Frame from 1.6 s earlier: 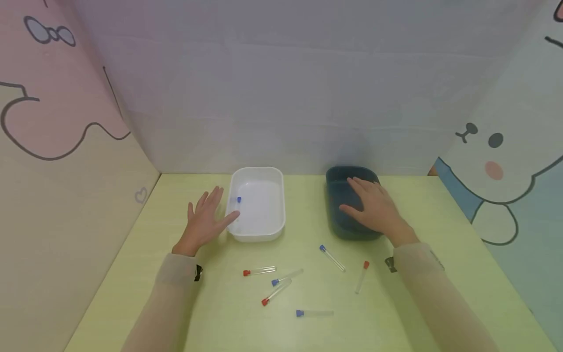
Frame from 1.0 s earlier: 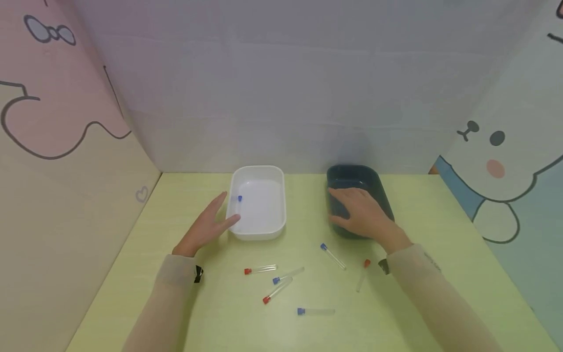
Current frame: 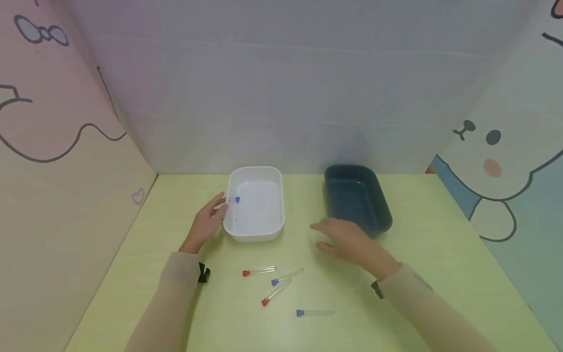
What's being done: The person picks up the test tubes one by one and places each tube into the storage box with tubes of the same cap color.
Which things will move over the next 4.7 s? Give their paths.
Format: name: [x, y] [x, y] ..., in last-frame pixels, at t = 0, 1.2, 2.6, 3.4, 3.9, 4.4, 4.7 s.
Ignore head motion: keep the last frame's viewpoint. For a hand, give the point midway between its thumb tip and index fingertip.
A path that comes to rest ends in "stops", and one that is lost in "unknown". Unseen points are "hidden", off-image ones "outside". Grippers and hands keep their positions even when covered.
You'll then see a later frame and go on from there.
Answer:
test tube with blue cap: hidden [329, 254] [316, 218] [308, 194] [306, 195] [297, 193] [289, 190]
left hand: [223, 198] [226, 198] [233, 201] stops
right hand: [314, 236] [322, 249] [307, 215] [303, 193] [303, 193] [293, 192] [286, 190]

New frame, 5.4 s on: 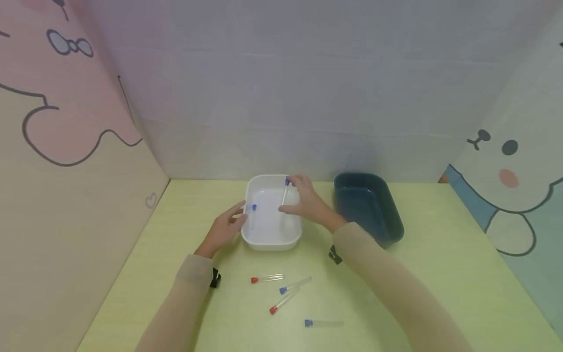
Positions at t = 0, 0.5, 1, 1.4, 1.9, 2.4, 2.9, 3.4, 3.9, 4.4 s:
test tube with blue cap: [285, 193] [274, 199] [263, 206] [263, 210] [261, 216] stops
right hand: [282, 192] [270, 198] [261, 206] [260, 209] [256, 216] [256, 215] [257, 212] [264, 200] [277, 198] [285, 209]

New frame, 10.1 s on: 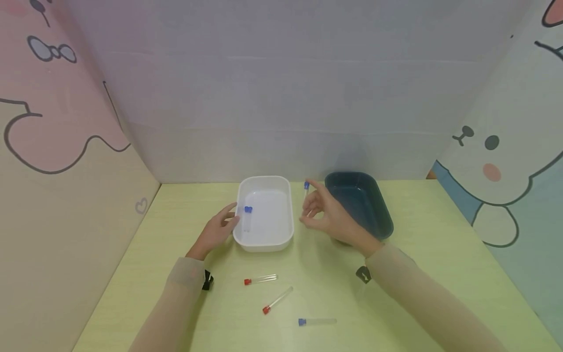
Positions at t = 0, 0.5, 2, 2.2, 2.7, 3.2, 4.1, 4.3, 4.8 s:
test tube with blue cap: [304, 199] [291, 192] [255, 210] [255, 212] [253, 219] stops
right hand: [302, 199] [288, 191] [252, 209] [252, 212] [251, 218] [249, 216] [261, 196] [268, 196] [288, 200]

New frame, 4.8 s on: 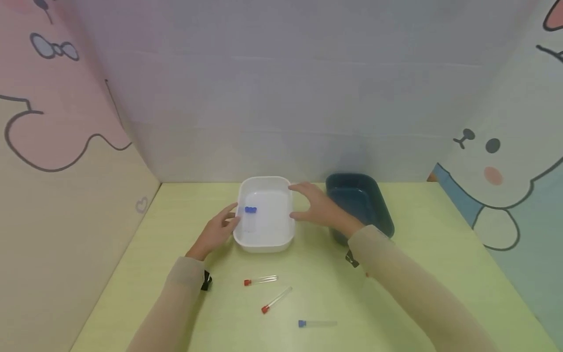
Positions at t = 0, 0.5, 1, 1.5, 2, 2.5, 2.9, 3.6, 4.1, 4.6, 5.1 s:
test tube with blue cap: [318, 324] [318, 324] [318, 324] [318, 324] [318, 324] [318, 324] [318, 323] [314, 294] [316, 279] [317, 263] [316, 250]
right hand: [289, 201] [313, 208] [320, 233] [319, 263] [313, 295] [311, 315] [311, 320] [304, 294] [308, 277] [312, 256] [313, 248]

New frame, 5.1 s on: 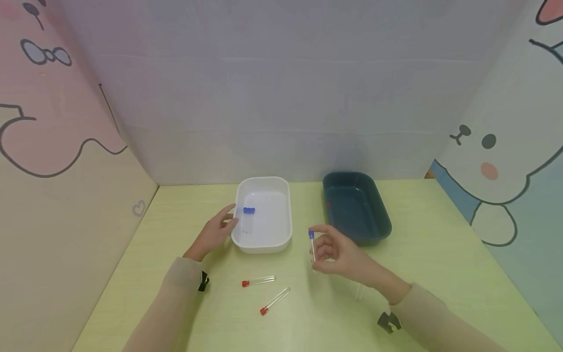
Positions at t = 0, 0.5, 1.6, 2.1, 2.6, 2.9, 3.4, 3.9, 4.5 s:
test tube with blue cap: [313, 250] [313, 253] [308, 230] [293, 217] [285, 207] [278, 206] [266, 209] [258, 211] [256, 215]
right hand: [310, 249] [309, 252] [304, 231] [289, 217] [281, 206] [275, 206] [262, 209] [254, 212] [251, 216]

